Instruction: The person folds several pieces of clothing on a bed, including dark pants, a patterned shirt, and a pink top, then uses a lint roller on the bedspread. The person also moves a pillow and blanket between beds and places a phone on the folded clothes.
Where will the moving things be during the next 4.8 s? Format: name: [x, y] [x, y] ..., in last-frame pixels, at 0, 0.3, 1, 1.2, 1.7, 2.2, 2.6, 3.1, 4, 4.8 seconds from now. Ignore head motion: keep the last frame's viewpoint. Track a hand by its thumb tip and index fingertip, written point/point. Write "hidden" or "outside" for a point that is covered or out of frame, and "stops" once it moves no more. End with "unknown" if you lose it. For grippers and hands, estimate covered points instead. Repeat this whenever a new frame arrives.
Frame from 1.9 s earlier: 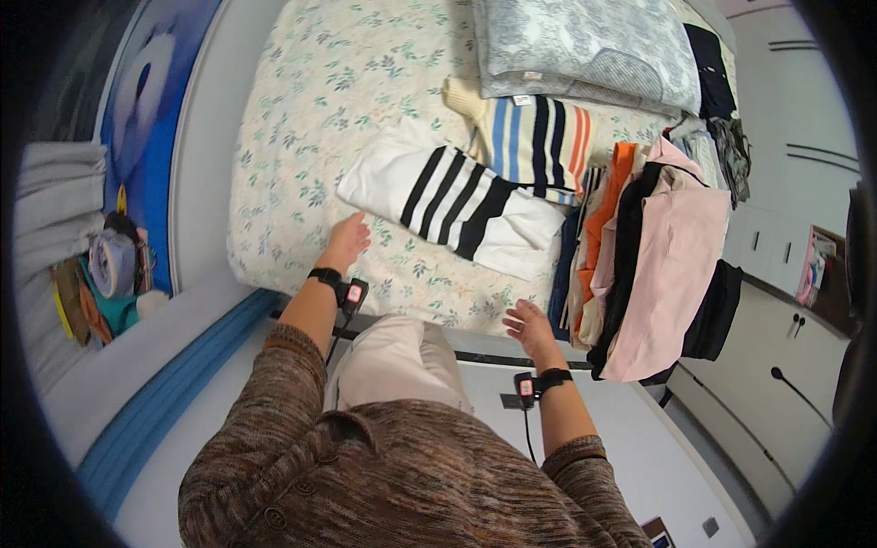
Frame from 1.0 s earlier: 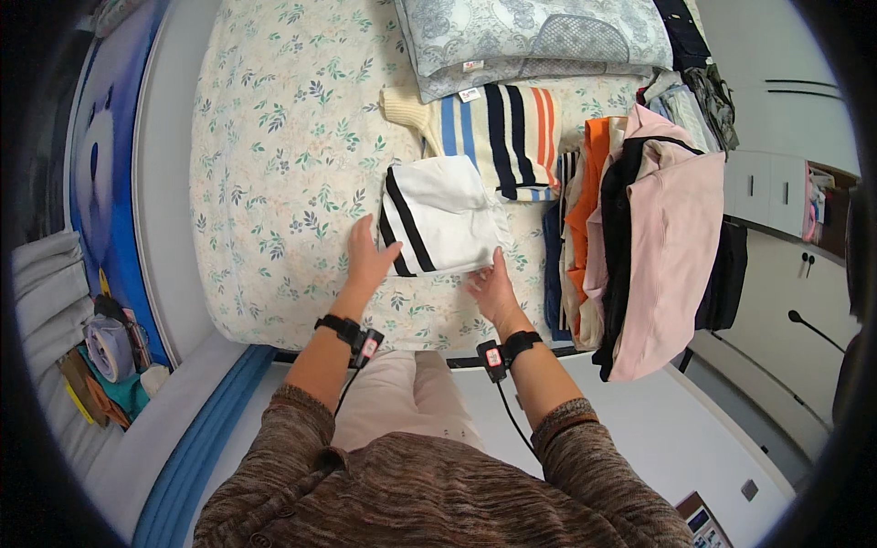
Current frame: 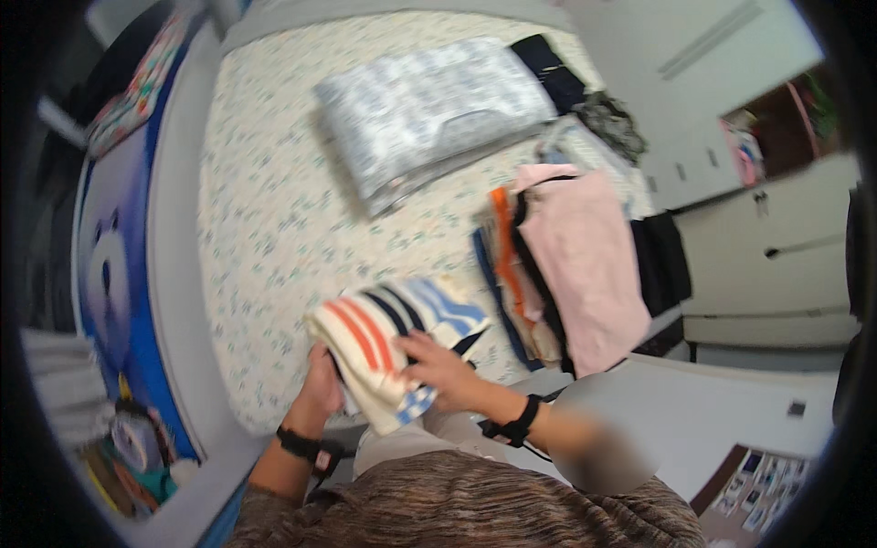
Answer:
white garment with black stripes: [348, 400] hidden hidden hidden hidden hidden hidden hidden hidden [764, 197]
cream sweater with colorful stripes: [395, 337] [454, 386] [595, 310] [617, 284] [666, 244] [707, 236] [735, 226] [747, 225] [746, 199] [770, 218]
left hand: [326, 335]/[356, 332] [379, 366]/[413, 381] [602, 385]/[611, 336] [632, 337]/[630, 295] [682, 280]/[673, 260] [734, 282]/[723, 261] [754, 240]/[747, 230] [763, 235]/[754, 222] [768, 215]/[757, 198] [780, 219]/[777, 215]
right hand: [424, 391]/[400, 373] [443, 435]/[431, 435] [651, 419]/[685, 386] [666, 389]/[676, 367] [710, 366]/[711, 356] [732, 325]/[729, 319] [744, 320]/[742, 316] [743, 317]/[741, 316] [757, 241]/[756, 238] [776, 212]/[768, 189]

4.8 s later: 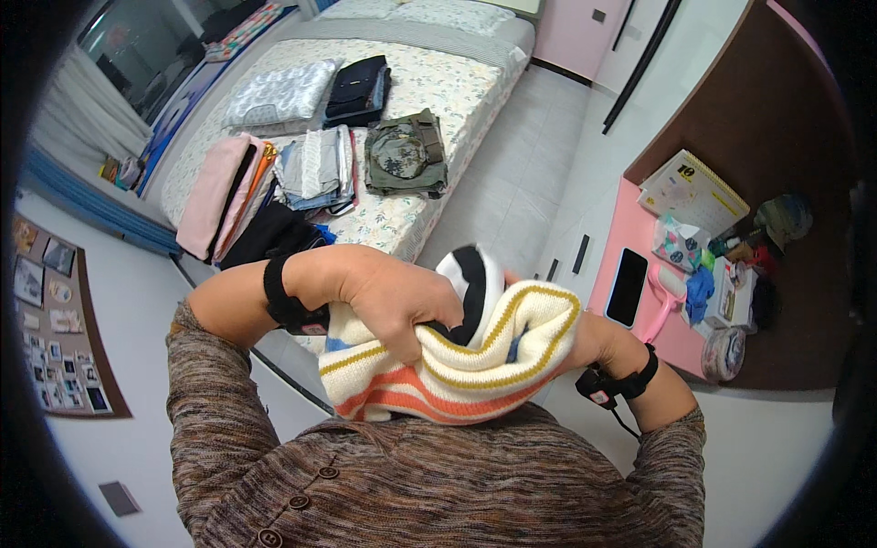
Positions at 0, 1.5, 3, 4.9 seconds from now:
white garment with black stripes: [470, 290] [422, 319] hidden hidden
cream sweater with colorful stripes: [445, 359] [477, 389] [453, 241] [438, 298]
smartphone with light blue case: [626, 286] [626, 286] [626, 286] [439, 284]
pink lint roller: [666, 295] [666, 295] [666, 295] [665, 270]
left hand: [410, 361]/[431, 350] [591, 84]/[621, 91] [397, 253]/[426, 263] [423, 332]/[424, 311]
right hand: [523, 381]/[501, 275] [504, 400]/[480, 313] [583, 300]/[612, 278] [656, 294]/[669, 281]

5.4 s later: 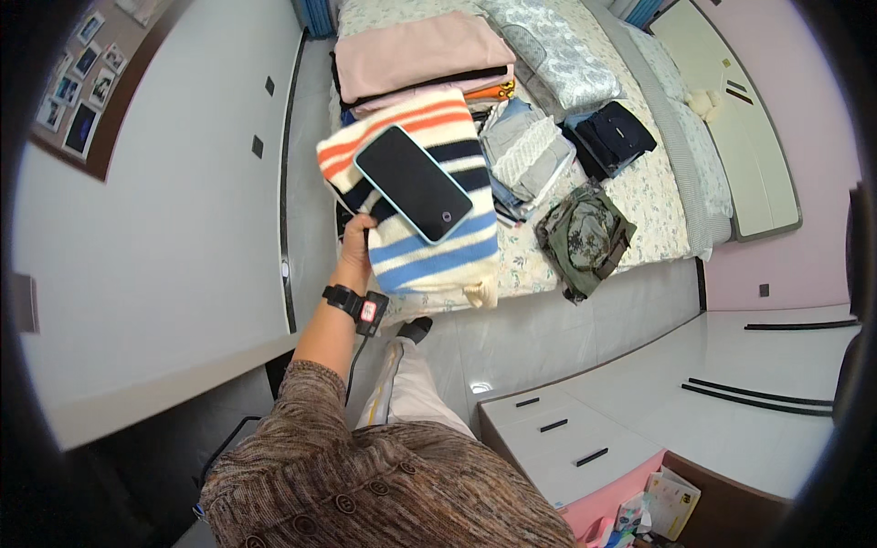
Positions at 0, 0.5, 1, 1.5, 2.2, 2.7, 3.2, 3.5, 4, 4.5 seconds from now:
cream sweater with colorful stripes: [415, 195] [417, 192] [419, 181] [382, 161] stops
smartphone with light blue case: [412, 184] [421, 176] [420, 167] [376, 141] stops
pink lint roller: [598, 534] [627, 538] [678, 468] [667, 331] [717, 263] [732, 269] [746, 202] [753, 161] [769, 142] [766, 124]
left hand: [370, 220]/[385, 208] [390, 217]/[396, 205] [389, 201]/[372, 203] [316, 173]/[292, 165] [697, 273]/[698, 245] [729, 282]/[722, 253] [716, 212]/[716, 181] [730, 164]/[724, 133] [742, 143]/[729, 108] [739, 121]/[733, 88]
right hand: [596, 511]/[611, 513] [625, 514]/[636, 516] [653, 488]/[658, 487] [645, 377]/[656, 371] [695, 326]/[708, 312] [717, 316]/[724, 309] [727, 261]/[736, 248] [736, 226]/[749, 211] [756, 200]/[765, 192] [752, 186]/[763, 179]

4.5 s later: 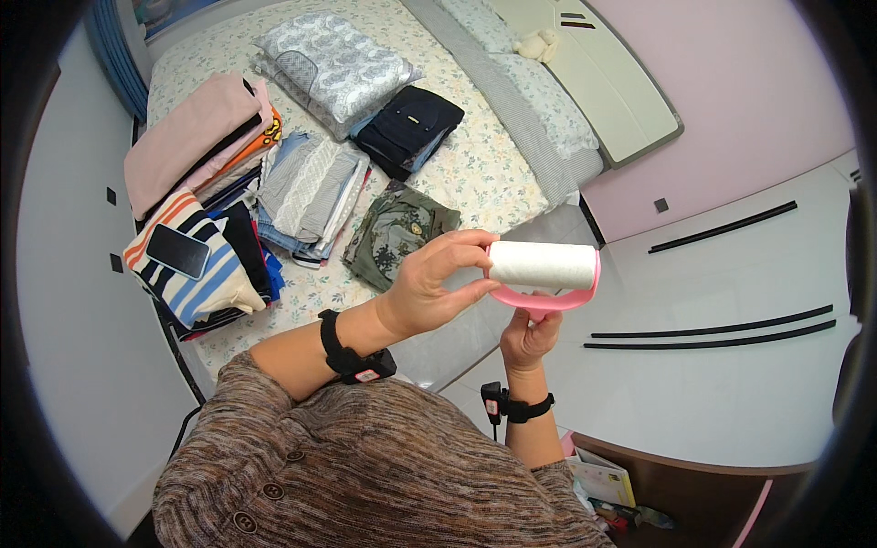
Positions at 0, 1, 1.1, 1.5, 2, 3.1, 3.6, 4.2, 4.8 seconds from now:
pink lint roller: [541, 274] [544, 267] [542, 267] [530, 273] [505, 263] [481, 249] [477, 253] [444, 262] [451, 284]
white lint roller sheet: hidden hidden hidden hidden hidden [433, 233] [429, 221] [419, 243] [372, 229]
left hand: [492, 287]/[491, 261] [494, 273]/[494, 244] [493, 275]/[489, 250] [474, 276]/[474, 249] [445, 261]/[446, 249] [418, 223]/[420, 218] [399, 204]/[398, 207] [413, 248]/[395, 250] [366, 217]/[366, 213]
right hand: [521, 298]/[535, 295] [527, 295]/[537, 291] [526, 295]/[537, 291] [525, 299]/[532, 294] [514, 298]/[519, 285] [498, 290]/[499, 273] [494, 290]/[494, 277] [474, 292]/[470, 279] [474, 309]/[475, 294]

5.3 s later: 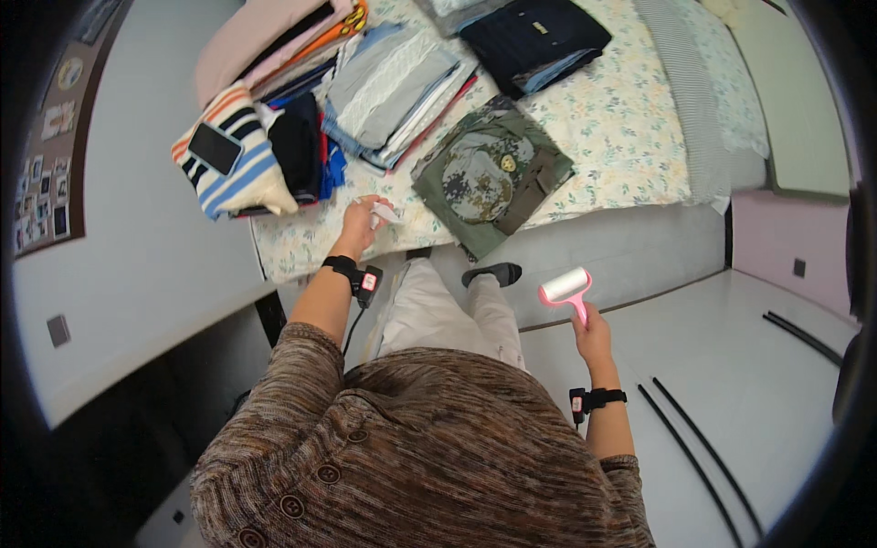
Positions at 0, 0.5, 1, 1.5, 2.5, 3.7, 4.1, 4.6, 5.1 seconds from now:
pink lint roller: [567, 290] [425, 215] [468, 246] [574, 221] [647, 208] [619, 196] [609, 177] [601, 163] [586, 133]
white lint roller sheet: [384, 212] [359, 281] [341, 280] [368, 263] [538, 198] [573, 227] [566, 224] stops
left hand: [374, 202]/[379, 197] [363, 278]/[368, 275] [347, 281]/[351, 280] [378, 246]/[374, 257] [548, 200]/[542, 209] [585, 229]/[582, 236] [577, 227]/[576, 234] [574, 224]/[573, 231] [574, 220]/[572, 227]
right hand: [574, 317]/[579, 305] [453, 244]/[446, 229] [479, 272]/[481, 261] [577, 249]/[560, 252] [650, 235]/[653, 227] [628, 212]/[628, 207] [618, 193]/[619, 189] [612, 180]/[613, 178] [596, 151]/[600, 152]

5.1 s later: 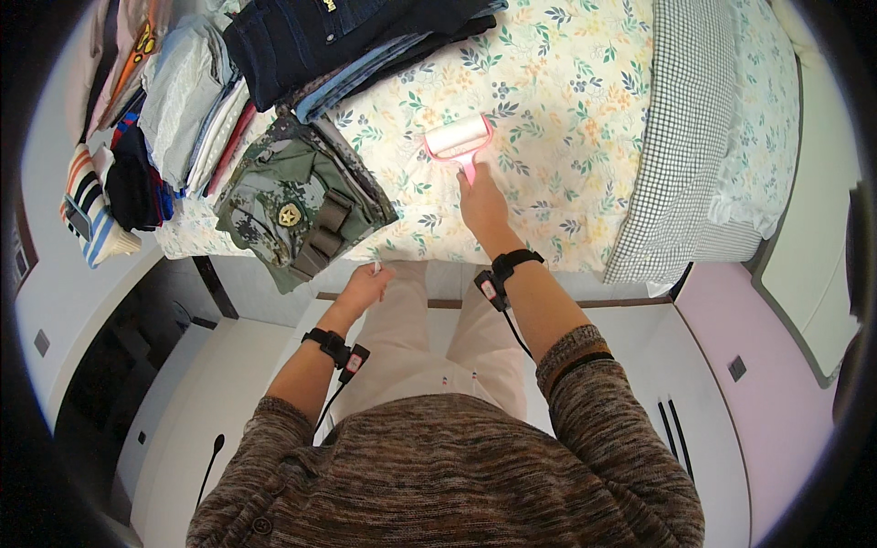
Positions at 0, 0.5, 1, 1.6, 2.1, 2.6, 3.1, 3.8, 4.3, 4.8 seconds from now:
pink lint roller: [459, 141] [456, 135] [536, 36] outside [552, 241] outside [687, 49] [674, 204] [641, 286] [665, 241]
white lint roller sheet: [377, 269] [380, 263] [434, 160] [455, 107] [449, 106] [445, 104] [443, 105] [433, 101] [425, 97] [514, 142]
left hand: [393, 271]/[388, 279] [398, 266]/[390, 276] [450, 159]/[440, 175] [470, 107]/[460, 126] [466, 105]/[454, 127] [462, 105]/[449, 125] [460, 104]/[449, 122] [448, 101]/[435, 116] [440, 96]/[426, 113] [518, 122]/[513, 138]
right hand: [461, 177]/[475, 173] [459, 172]/[472, 167] [530, 80]/[536, 83] [579, 10]/[582, 5] [550, 262]/[557, 259] [625, 20]/[628, 16] [688, 79]/[676, 88] [677, 238]/[673, 229] [641, 304]/[635, 308] [666, 260]/[655, 264]

